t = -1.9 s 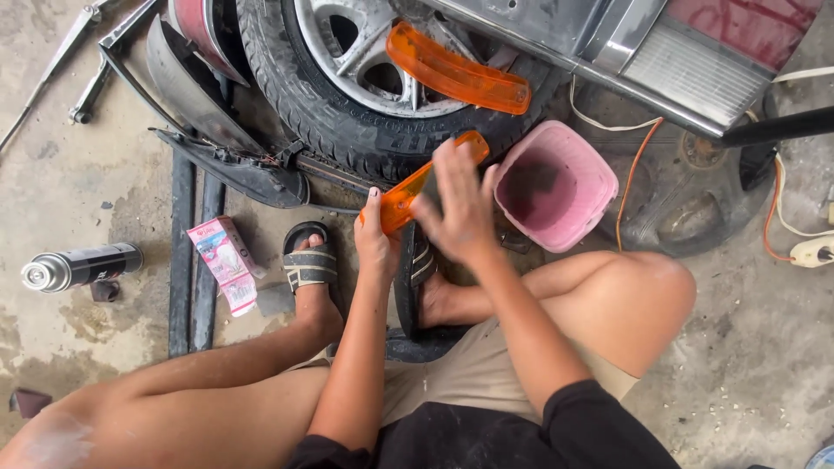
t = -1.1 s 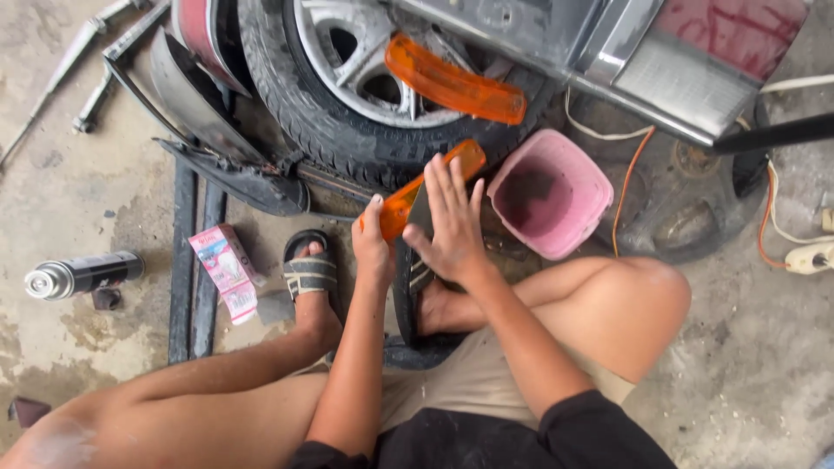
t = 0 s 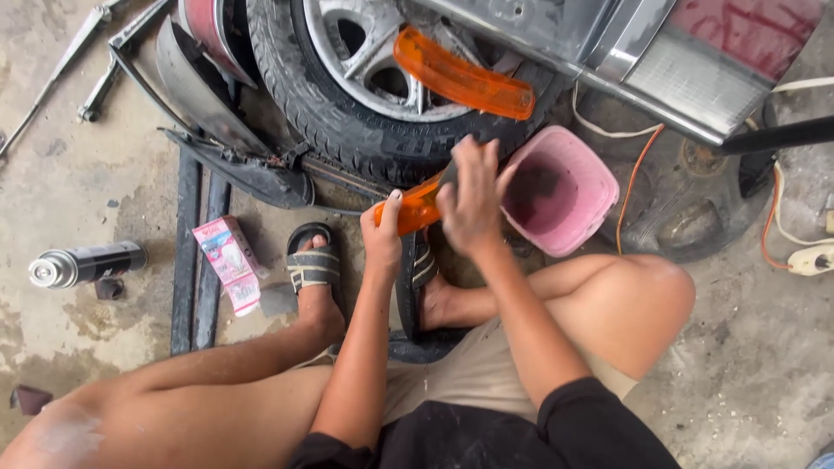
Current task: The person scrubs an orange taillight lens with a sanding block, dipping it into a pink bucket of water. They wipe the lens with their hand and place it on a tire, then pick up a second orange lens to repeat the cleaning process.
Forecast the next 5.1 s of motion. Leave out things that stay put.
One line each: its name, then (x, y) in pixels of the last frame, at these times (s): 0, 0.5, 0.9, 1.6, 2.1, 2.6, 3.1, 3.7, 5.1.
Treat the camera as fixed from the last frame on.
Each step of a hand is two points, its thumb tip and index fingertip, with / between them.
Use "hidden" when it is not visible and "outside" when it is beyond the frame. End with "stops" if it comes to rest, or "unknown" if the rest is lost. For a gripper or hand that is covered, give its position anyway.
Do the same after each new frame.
orange taillight lens: (427, 202) (432, 192) (429, 177) (422, 197) (423, 186) (438, 195) (462, 216) (469, 217) (468, 204)
dark gray sandpaper: (448, 176) (472, 156) (429, 202) (433, 200) (433, 189) (504, 153) (625, 219) (627, 226) (624, 208)
left hand: (397, 192)/(407, 217) (382, 191)/(398, 206) (372, 186)/(392, 195) (380, 192)/(406, 210) (367, 184)/(392, 191) (348, 184)/(375, 205) (332, 191)/(362, 216) (346, 189)/(367, 197) (346, 185)/(359, 204)
right hand: (444, 184)/(452, 149) (466, 166)/(480, 138) (409, 213)/(439, 162) (431, 211)/(441, 164) (427, 205)/(444, 154) (517, 185)/(504, 159) (626, 237)/(614, 184) (623, 256)/(600, 183) (608, 239)/(576, 187)

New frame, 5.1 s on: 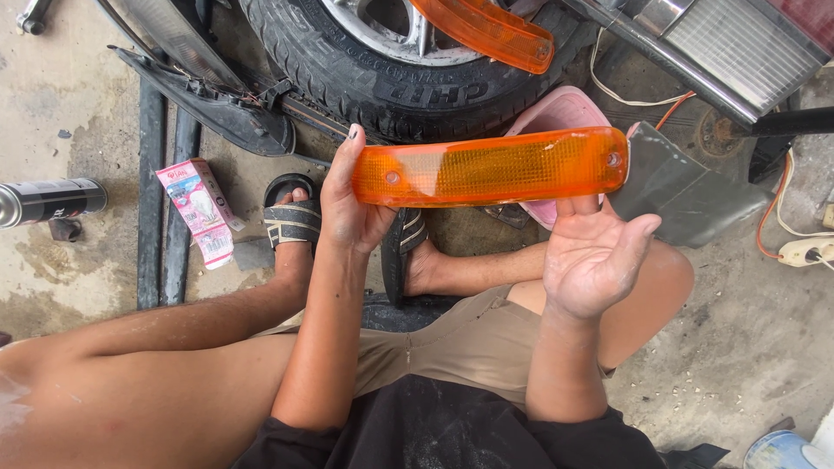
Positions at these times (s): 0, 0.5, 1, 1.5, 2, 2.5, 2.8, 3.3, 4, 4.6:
orange taillight lens: (490, 171) (485, 169) (448, 149) (431, 147) (439, 146) (434, 147) (431, 147) (432, 149) (429, 146) (442, 139)
dark gray sandpaper: (675, 190) (672, 188) (537, 123) (489, 116) (507, 115) (506, 110) (492, 114) (499, 112) (458, 147) (514, 121)
left hand: (349, 136)/(361, 159) (343, 136)/(358, 159) (361, 132)/(390, 154) (362, 133)/(385, 158) (374, 133)/(391, 161) (369, 133)/(389, 161) (370, 130)/(386, 169) (372, 131)/(387, 172) (356, 127)/(380, 144) (351, 128)/(377, 142)
right hand: (649, 224)/(620, 161) (641, 219)/(617, 162) (515, 144)/(501, 168) (471, 134)/(471, 121) (487, 142)/(482, 129) (494, 125)/(479, 160) (474, 135)/(462, 173) (482, 130)/(466, 160) (463, 148)/(460, 121) (496, 141)/(495, 126)

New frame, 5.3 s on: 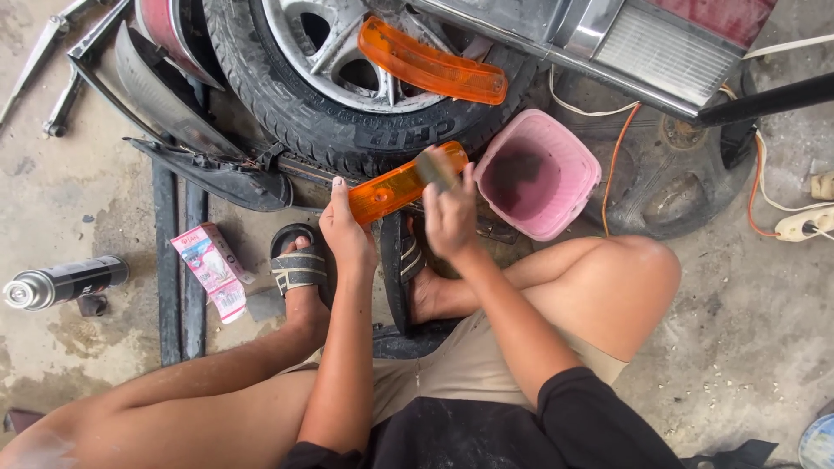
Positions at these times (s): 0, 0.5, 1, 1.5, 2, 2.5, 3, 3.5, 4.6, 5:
orange taillight lens: (403, 185) (401, 186) (410, 183) (412, 185) (407, 181) (399, 188) (415, 177) (406, 189) (411, 159) (399, 182)
dark gray sandpaper: (437, 171) (424, 183) (500, 154) (510, 184) (452, 152) (397, 169) (389, 182) (407, 158) (366, 180) (399, 148)
left hand: (335, 183)/(360, 194) (339, 182)/(366, 197) (338, 181)/(364, 193) (349, 182)/(374, 196) (343, 184)/(374, 191) (338, 188)/(368, 191) (343, 189)/(375, 199) (345, 188)/(373, 195) (338, 189)/(379, 208) (339, 195)/(396, 208)
right hand: (431, 183)/(422, 158) (414, 198)/(413, 163) (509, 160)/(494, 176) (514, 200)/(514, 196) (467, 174)/(442, 146) (407, 227)/(393, 170) (405, 239)/(393, 175) (400, 230)/(405, 163) (373, 296)/(360, 196) (413, 223)/(396, 158)

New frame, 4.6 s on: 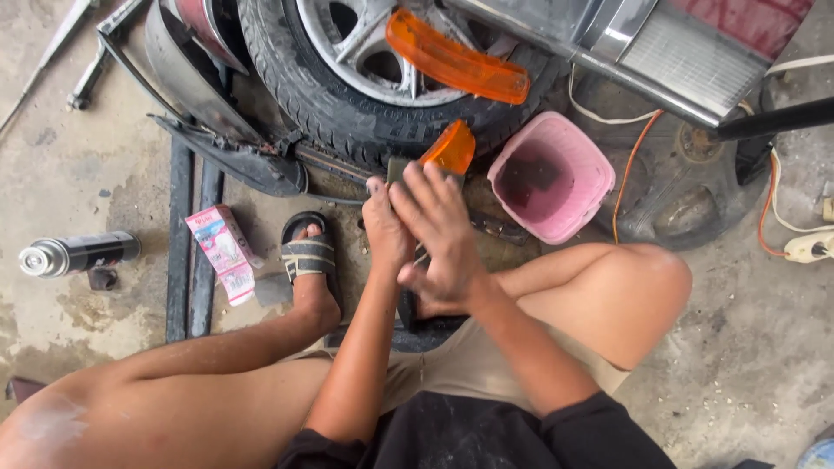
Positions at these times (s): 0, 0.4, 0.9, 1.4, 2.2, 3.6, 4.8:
orange taillight lens: (443, 156) (428, 178) (431, 179) (431, 177) (423, 181) (415, 180) (412, 184)
dark gray sandpaper: (400, 172) (436, 143) (439, 139) (444, 146) (428, 151) (409, 154) hidden
left hand: (368, 180)/(407, 202) (369, 186)/(423, 204) (375, 177)/(425, 194) (377, 177)/(425, 200) (376, 184)/(421, 192) (343, 176)/(386, 176) (349, 186)/(375, 190)
right hand: (399, 288)/(392, 188) (444, 218)/(430, 154) (451, 223)/(431, 150) (449, 239)/(439, 157) (421, 254)/(424, 163) (424, 232)/(404, 158) (462, 148)/(453, 116)

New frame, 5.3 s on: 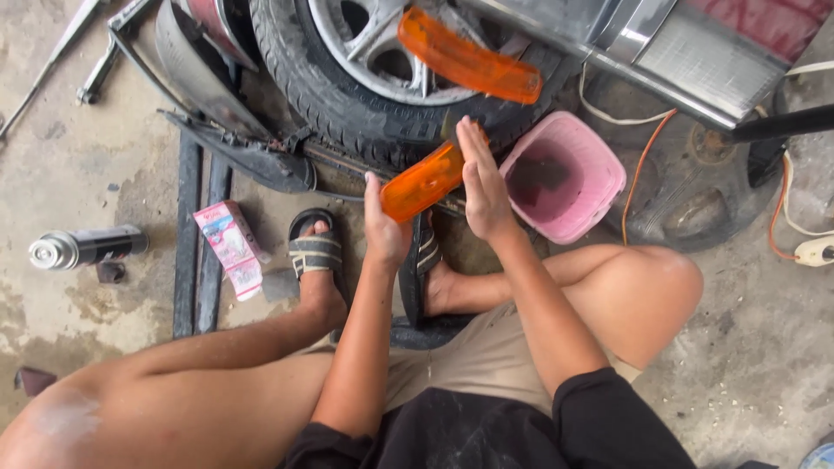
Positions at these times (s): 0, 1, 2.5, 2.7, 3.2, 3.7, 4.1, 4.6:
orange taillight lens: (429, 177) (440, 178) (519, 196) (521, 195) (519, 193) (516, 199) (511, 202) (526, 183)
dark gray sandpaper: (453, 130) (423, 165) (548, 179) (540, 181) (553, 181) (554, 196) (536, 193) (505, 192)
left hand: (367, 167)/(418, 172) (350, 201)/(451, 181) (519, 189)/(517, 201) (517, 190)/(511, 200) (502, 181)/(508, 174) (495, 192)/(507, 175) (498, 188)/(509, 176) (491, 182)/(501, 175)
right hand: (475, 165)/(458, 124) (423, 252)/(427, 172) (566, 192)/(562, 177) (541, 192)/(548, 181) (562, 177)/(574, 174) (562, 181)/(567, 172) (548, 184)/(539, 173) (544, 193)/(512, 174)

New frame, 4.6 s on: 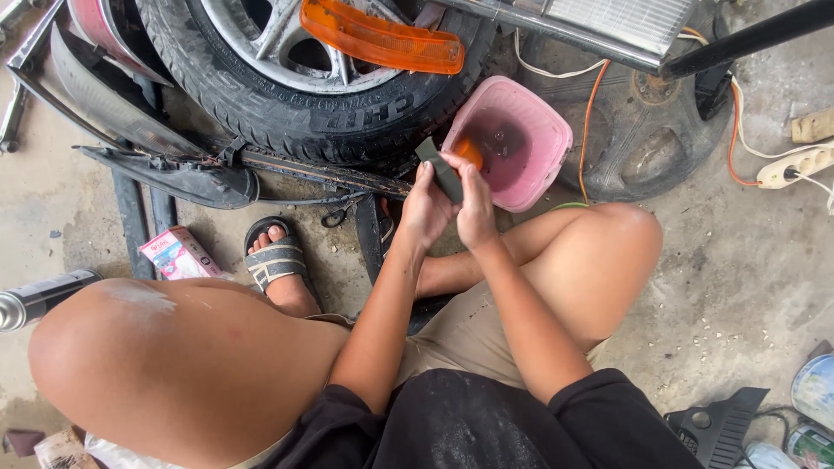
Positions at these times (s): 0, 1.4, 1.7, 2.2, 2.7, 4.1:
orange taillight lens: (465, 156) (451, 184) (457, 176) (473, 173) (459, 167) (451, 161)
dark gray sandpaper: (440, 171) (431, 169) (438, 176) (455, 191) (435, 174) (348, 174)
left hand: (429, 163)/(438, 153) (424, 170)/(436, 178) (428, 172)/(439, 174) (440, 181)/(452, 166) (430, 166)/(448, 159) (324, 162)/(342, 165)
right hand: (470, 165)/(437, 152) (451, 139)/(466, 143) (456, 128)/(461, 135) (475, 135)/(476, 136) (449, 157)/(468, 143) (553, 97)/(529, 127)

